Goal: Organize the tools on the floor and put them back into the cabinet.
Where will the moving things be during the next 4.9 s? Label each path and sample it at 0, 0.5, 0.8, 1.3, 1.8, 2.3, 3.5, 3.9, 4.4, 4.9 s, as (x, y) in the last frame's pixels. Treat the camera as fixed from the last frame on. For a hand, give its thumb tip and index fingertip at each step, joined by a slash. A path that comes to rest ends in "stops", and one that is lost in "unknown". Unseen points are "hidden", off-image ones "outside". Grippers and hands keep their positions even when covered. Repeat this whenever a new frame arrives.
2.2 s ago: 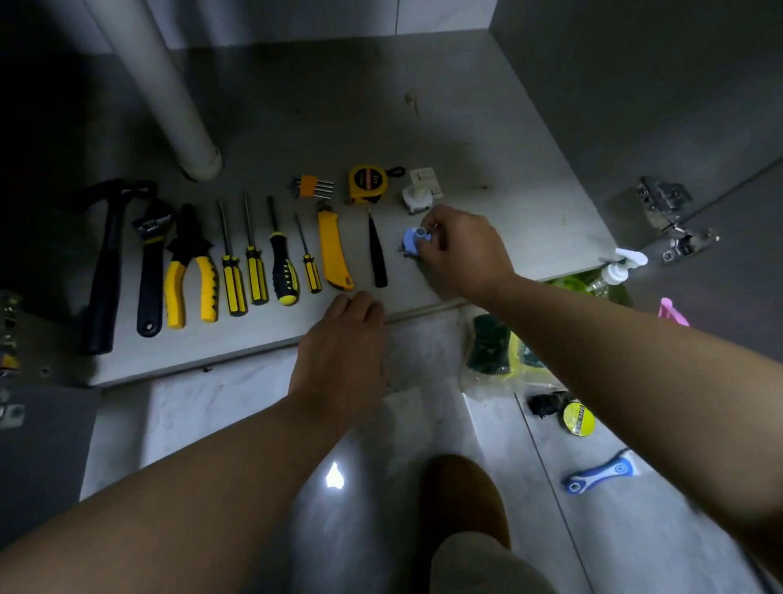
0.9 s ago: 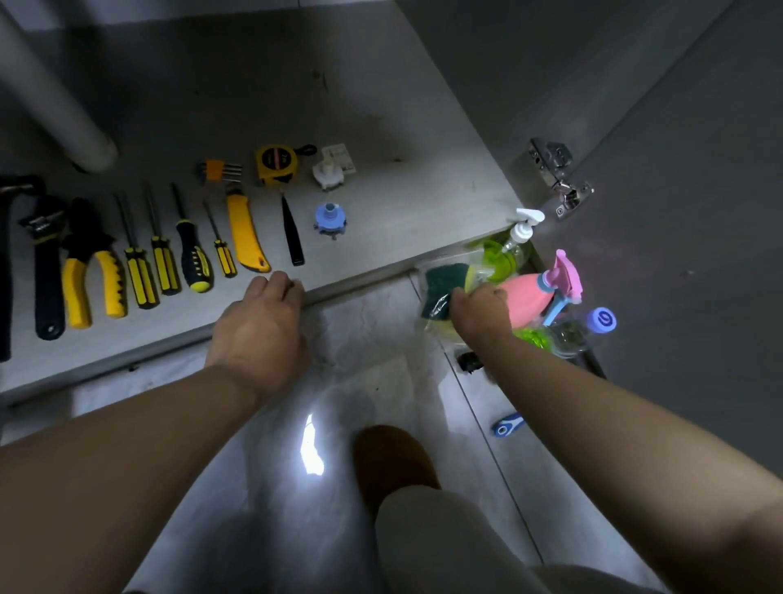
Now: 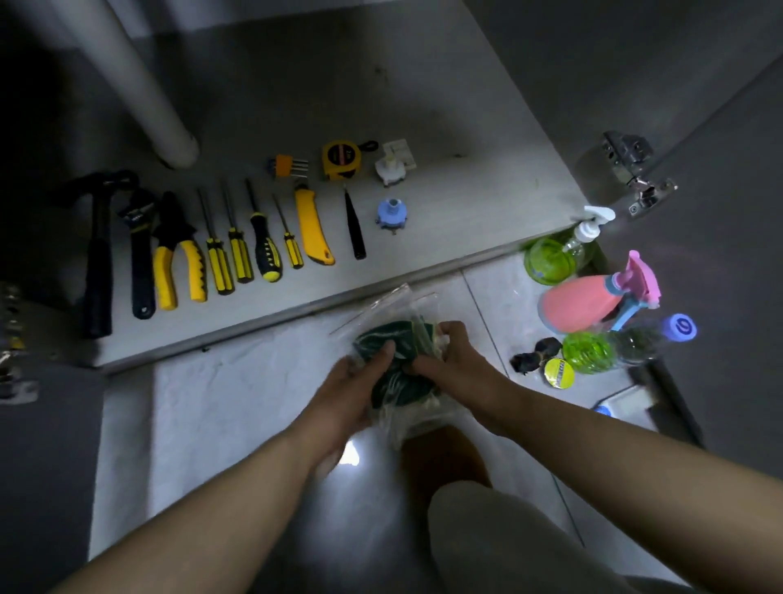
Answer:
bagged yellow-green sponges: (398, 361) hidden hidden hidden hidden hidden hidden (590, 75) (572, 102) (568, 92)
right hand: (403, 365)/(425, 332) (253, 14)/outside unknown

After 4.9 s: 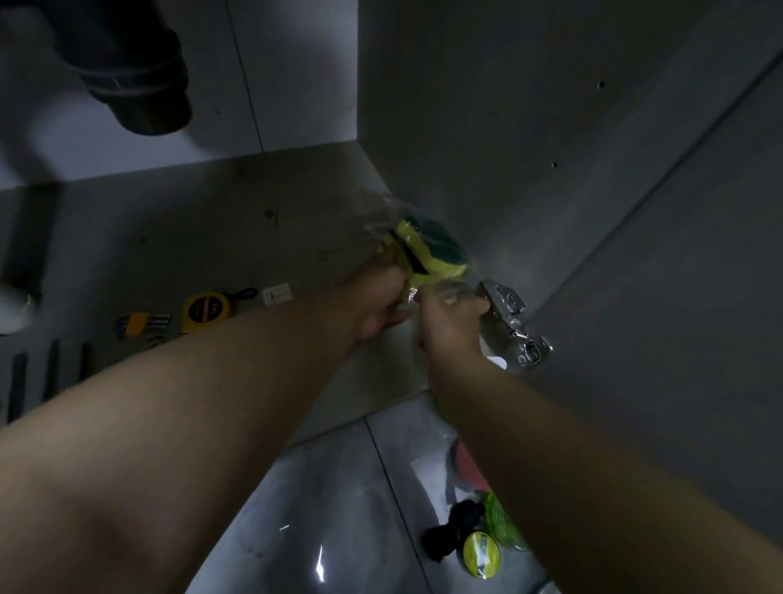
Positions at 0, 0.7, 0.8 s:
bagged yellow-green sponges: (426, 251) (417, 238) (417, 238)
left hand: (419, 276)/(431, 258) (408, 255)/(428, 254) (413, 260)/(430, 258)
right hand: (421, 286)/(457, 302) (402, 291)/(425, 239) (418, 292)/(433, 238)

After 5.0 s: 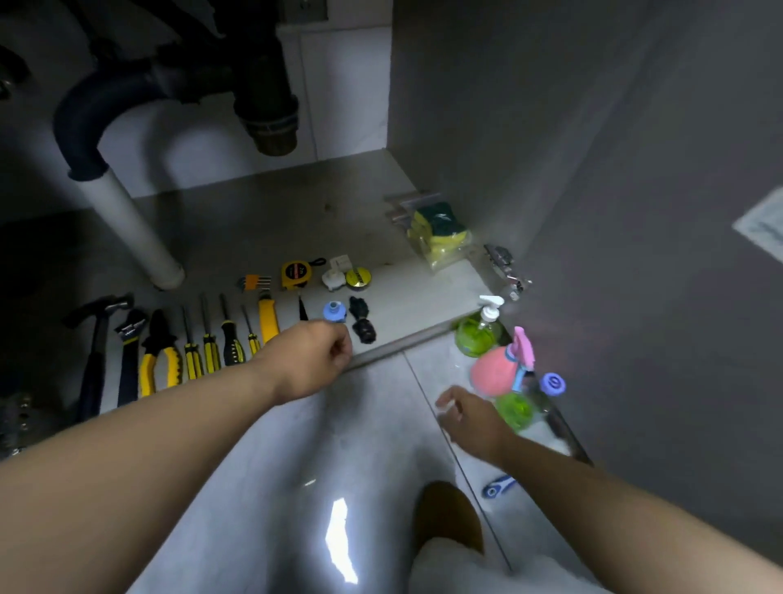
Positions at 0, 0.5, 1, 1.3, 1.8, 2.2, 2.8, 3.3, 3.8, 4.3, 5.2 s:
blue and white scrub brush: (500, 486) (500, 486) (513, 471) (458, 422) (407, 326) (379, 284) (312, 268) (320, 284) (350, 275) (368, 275) (368, 273)
clear bottle with purple cap: (527, 402) (527, 402) (527, 402) (527, 402) (527, 402) (520, 412) (385, 227) (373, 213) (378, 207) stops
left hand: (344, 353)/(347, 359) (434, 400)/(439, 399) (421, 410)/(427, 413) (456, 403)/(433, 397) (418, 306)/(413, 317) (387, 285)/(395, 285) (321, 263)/(329, 263) (335, 287)/(336, 286) (342, 292)/(347, 286) (338, 329)/(351, 299) (391, 316)/(407, 315)
right hand: (444, 421)/(443, 413) (517, 501)/(515, 472) (484, 478)/(488, 482) (455, 462)/(451, 449) (541, 385)/(548, 369) (540, 404)/(544, 390) (402, 199)/(404, 195) (391, 209)/(396, 191) (372, 308)/(381, 311) (388, 300)/(395, 286) (508, 344)/(525, 332)

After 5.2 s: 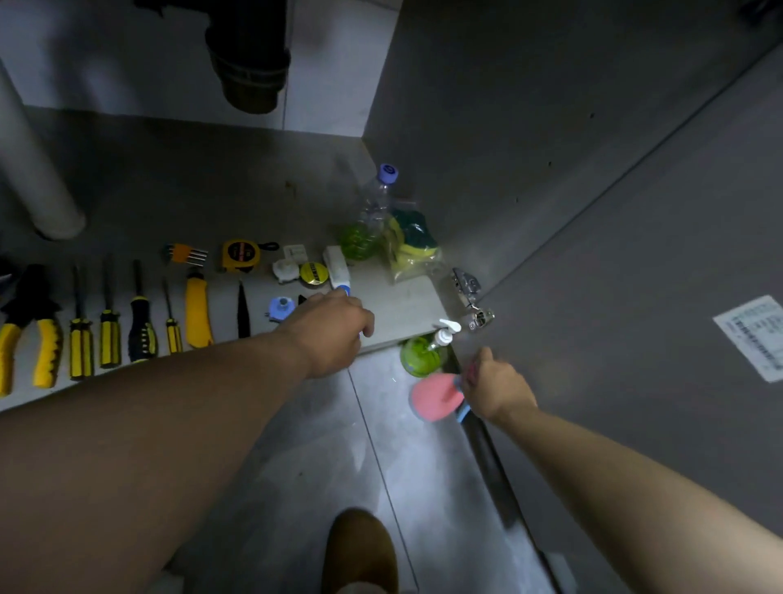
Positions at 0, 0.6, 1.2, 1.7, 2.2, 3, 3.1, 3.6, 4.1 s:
pink spray bottle: (442, 394) (399, 327) (341, 277) (341, 274) (332, 263) (363, 276) (374, 276) (382, 265) (385, 268)
green soap pump bottle: (426, 352) (426, 352) (424, 351) (435, 336) (421, 288) (438, 284) stops
left hand: (355, 330)/(371, 331) (409, 375)/(405, 304) (369, 290)/(336, 257) (369, 296)/(335, 255) (358, 285)/(323, 244) (377, 280)/(365, 250) (370, 283)/(365, 249) (315, 293)/(318, 273) (310, 296)/(318, 278)
right hand: (464, 375)/(480, 366) (433, 289)/(429, 294) (444, 338)/(447, 325) (469, 284)/(473, 292) (455, 255)/(451, 257) (344, 302)/(364, 268) (355, 295)/(376, 265) (359, 274)/(387, 263) (369, 288)/(395, 293)

